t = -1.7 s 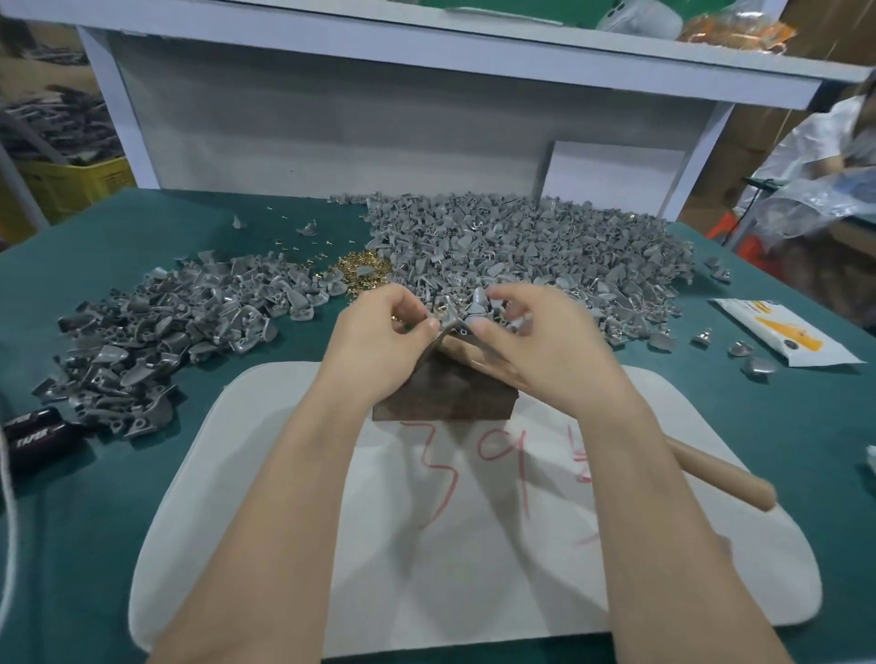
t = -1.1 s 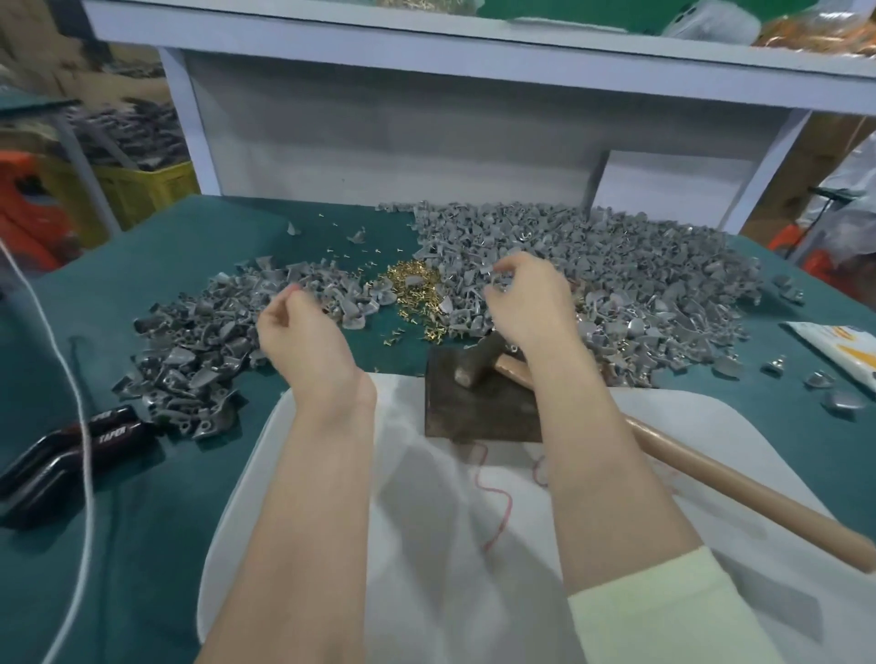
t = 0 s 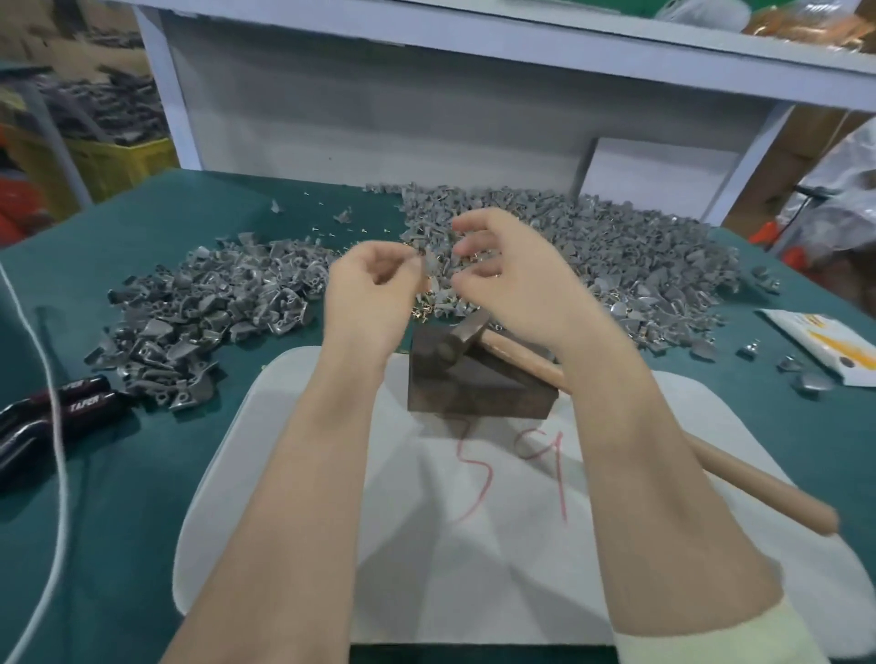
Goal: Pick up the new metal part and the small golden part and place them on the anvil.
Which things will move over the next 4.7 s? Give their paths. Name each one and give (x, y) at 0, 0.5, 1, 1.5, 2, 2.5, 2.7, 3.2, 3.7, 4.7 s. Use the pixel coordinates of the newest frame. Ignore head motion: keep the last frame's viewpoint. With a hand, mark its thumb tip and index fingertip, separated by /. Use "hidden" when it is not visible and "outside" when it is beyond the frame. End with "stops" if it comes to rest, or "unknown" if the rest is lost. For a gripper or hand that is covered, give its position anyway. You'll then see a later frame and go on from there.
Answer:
small gray metal part: (428, 263) (334, 234) (344, 222) (490, 363) stops
tiny golden pin: hidden hidden hidden hidden hidden (498, 323) (486, 329) (490, 350) hidden hidden
left hand: (419, 258)/(419, 254) (343, 234)/(339, 232) (352, 231)/(344, 227) (488, 353)/(490, 346) (490, 352)/(480, 352) (491, 352)/(481, 353) (499, 354)/(484, 354) (488, 352)/(482, 351) stops
right hand: (455, 275)/(442, 231) (358, 335)/(371, 324) (389, 296)/(382, 289) (512, 323)/(538, 322) (525, 302)/(533, 303) (508, 317)/(483, 318) (494, 325)/(493, 325) (495, 346)/(495, 351) (491, 342)/(483, 350) (491, 342)/(487, 346)

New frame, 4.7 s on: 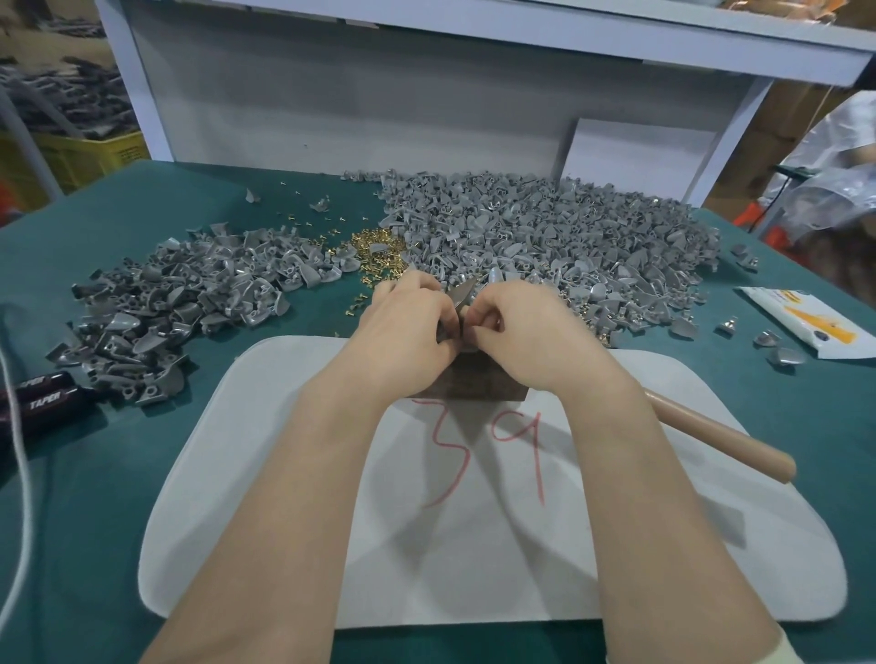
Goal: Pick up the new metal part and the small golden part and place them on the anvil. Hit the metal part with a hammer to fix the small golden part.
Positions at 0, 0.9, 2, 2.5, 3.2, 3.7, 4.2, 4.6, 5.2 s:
wooden-handled hammer: (463, 300) (463, 300) (463, 300) (463, 300) (463, 300) (463, 300) (507, 318) (524, 277) (497, 287)
small gray metal part: (465, 344) (469, 342) (467, 344) (468, 343) (466, 344) (472, 341) (466, 340) (437, 321) (431, 320)
left hand: (463, 334)/(457, 334) (464, 334)/(459, 334) (464, 337)/(457, 340) (471, 336)/(460, 337) (466, 336)/(459, 341) (465, 338)/(458, 342) (455, 337)/(451, 341) (432, 326)/(416, 329) (440, 315)/(415, 321)
right hand: (467, 325)/(462, 329) (468, 319)/(470, 322) (481, 332)/(459, 322) (477, 325)/(464, 333) (475, 325)/(461, 329) (499, 304)/(482, 301) (508, 320)/(541, 361) (518, 296)/(504, 241) (494, 297)/(464, 254)

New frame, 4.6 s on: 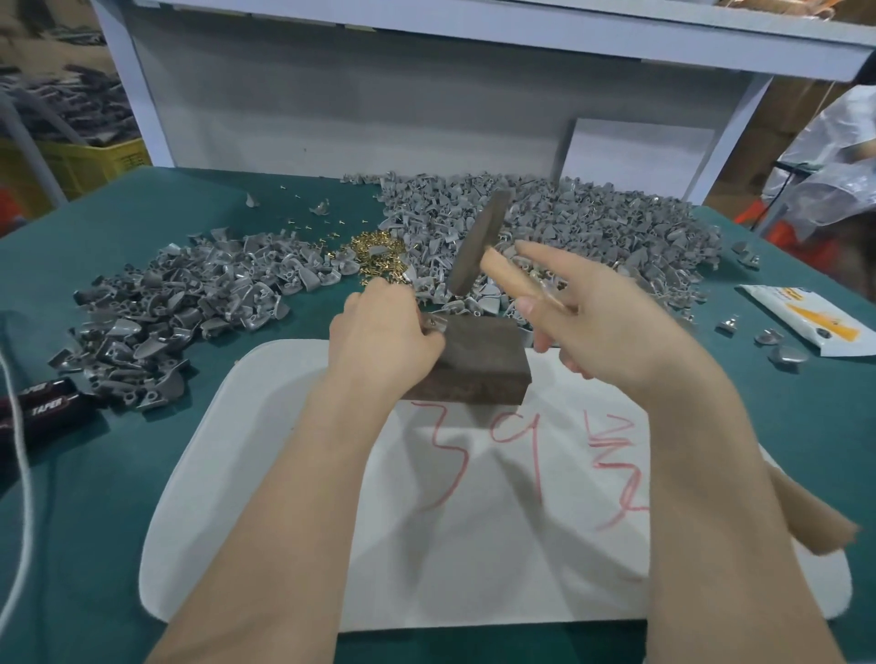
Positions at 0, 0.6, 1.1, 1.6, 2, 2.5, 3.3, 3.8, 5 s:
wooden-handled hammer: (515, 281) (486, 292) (487, 286) (486, 296) (486, 283) (485, 282) (477, 290) (474, 298) (471, 287)
small gray metal part: (435, 323) (429, 323) (435, 322) (434, 323) (436, 323) (435, 324) (434, 320) (434, 321) (456, 329)
left hand: (430, 329)/(415, 332) (438, 318)/(414, 324) (430, 317)/(416, 321) (428, 318)/(414, 322) (426, 317)/(414, 327) (426, 319)/(416, 322) (425, 322)/(417, 323) (425, 323)/(417, 321) (445, 322)/(464, 319)
right hand: (515, 297)/(501, 243) (491, 300)/(461, 257) (492, 297)/(458, 254) (492, 302)/(459, 260) (492, 295)/(458, 248) (492, 292)/(461, 247) (485, 299)/(457, 254) (481, 306)/(453, 262) (453, 331)/(446, 320)

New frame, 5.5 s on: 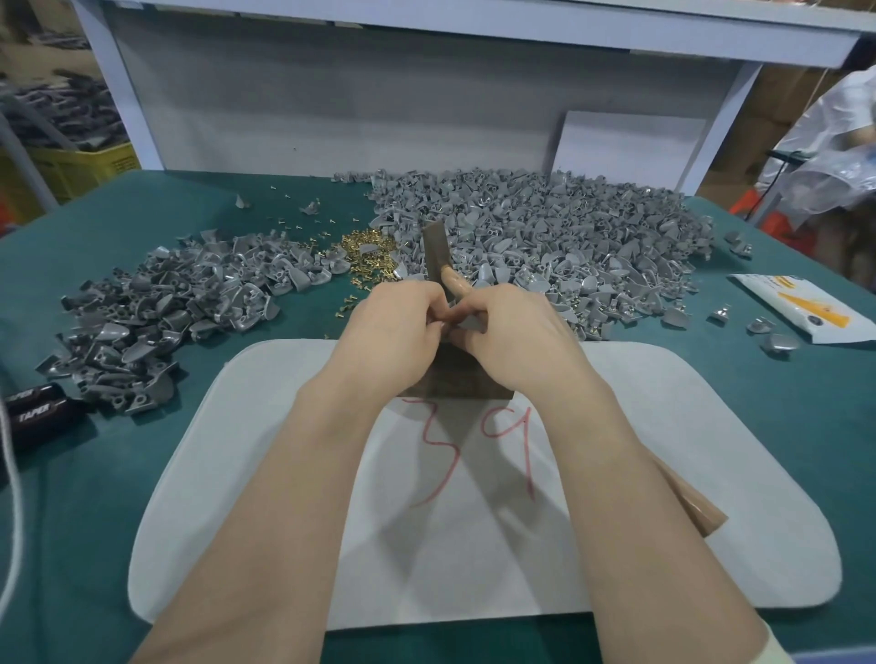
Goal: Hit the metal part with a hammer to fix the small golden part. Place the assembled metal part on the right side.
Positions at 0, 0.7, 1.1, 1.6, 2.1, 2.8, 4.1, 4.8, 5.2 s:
right hand: (445, 327)/(437, 315) (445, 331)/(439, 317) (442, 331)/(438, 319) (447, 330)/(442, 323) (450, 329)/(440, 323) (462, 324)/(441, 314) (465, 327)/(451, 314) (448, 330)/(441, 319) (448, 329)/(443, 318)

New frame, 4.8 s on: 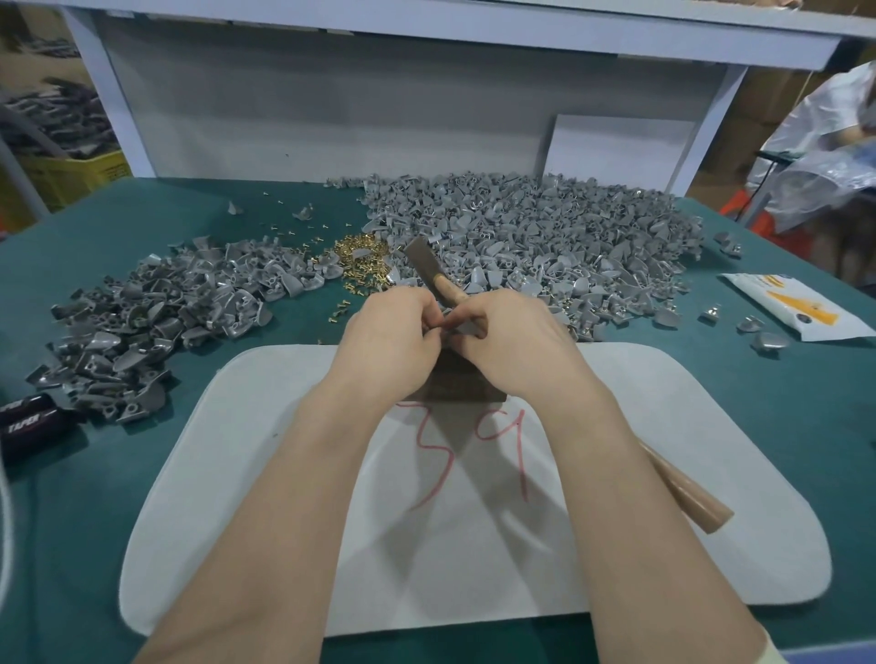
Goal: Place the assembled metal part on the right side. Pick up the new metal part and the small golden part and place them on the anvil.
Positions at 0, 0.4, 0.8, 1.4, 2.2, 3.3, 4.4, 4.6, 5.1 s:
wooden-handled hammer: (452, 292) (452, 290) (451, 290) (451, 291) (452, 292) (439, 287) (482, 280) (468, 272) (460, 294)
small gray metal part: (446, 330) (446, 329) (445, 330) (445, 330) (440, 334) (440, 335) (423, 321) stops
left hand: (439, 324)/(442, 325) (439, 325)/(440, 325) (442, 329)/(444, 323) (438, 325)/(440, 327) (432, 334)/(434, 332) (443, 333)/(441, 339) (416, 326)/(408, 333) stops
right hand: (440, 334)/(433, 323) (440, 333)/(435, 322) (441, 335)/(437, 323) (440, 335)/(434, 328) (440, 336)/(434, 326) (448, 322)/(437, 320) (493, 300)/(458, 251) (481, 294)/(441, 236) (474, 306)/(427, 256)

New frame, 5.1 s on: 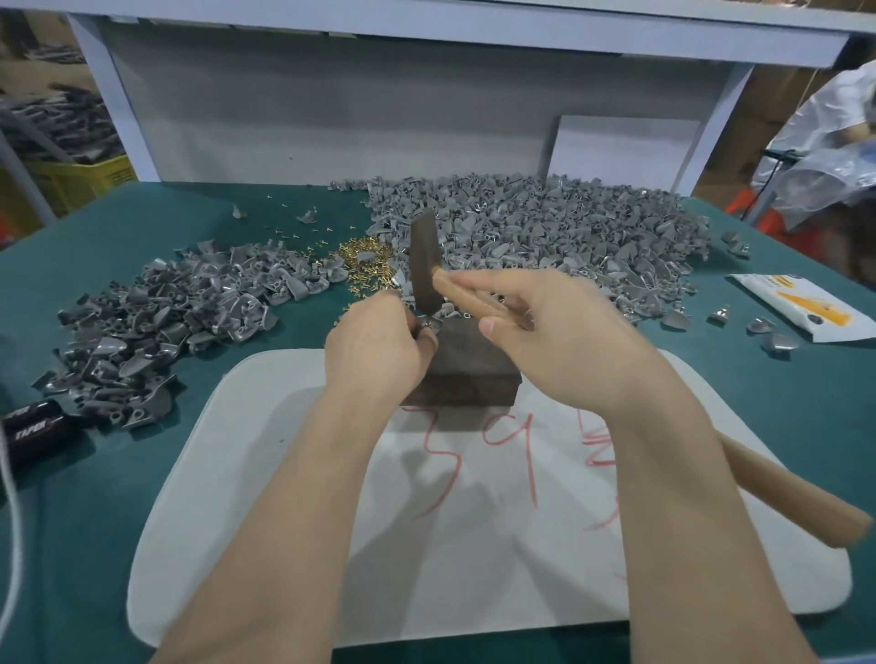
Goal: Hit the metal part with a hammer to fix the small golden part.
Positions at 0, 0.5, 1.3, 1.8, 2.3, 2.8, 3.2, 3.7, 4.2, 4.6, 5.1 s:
wooden-handled hammer: (468, 297) (474, 284) (455, 281) (460, 279) (458, 279) (495, 276) (475, 278) (465, 280) (457, 287) stops
small gray metal part: (426, 323) (428, 324) (448, 334) (449, 335) (449, 336) (432, 325) (427, 323) (453, 333) stops
left hand: (426, 325)/(413, 336) (426, 325)/(411, 340) (447, 335)/(437, 340) (443, 337)/(439, 341) (445, 337)/(442, 340) (424, 329)/(418, 331) (419, 324)/(412, 330) (450, 338)/(446, 338) stops
right hand: (482, 310)/(434, 260) (491, 302)/(447, 251) (450, 323)/(443, 323) (455, 316)/(446, 311) (456, 316)/(443, 304) (505, 291)/(479, 239) (494, 295)/(458, 246) (460, 327)/(447, 327) (460, 330)/(451, 333) (465, 328)/(467, 340) (461, 329)/(452, 334)

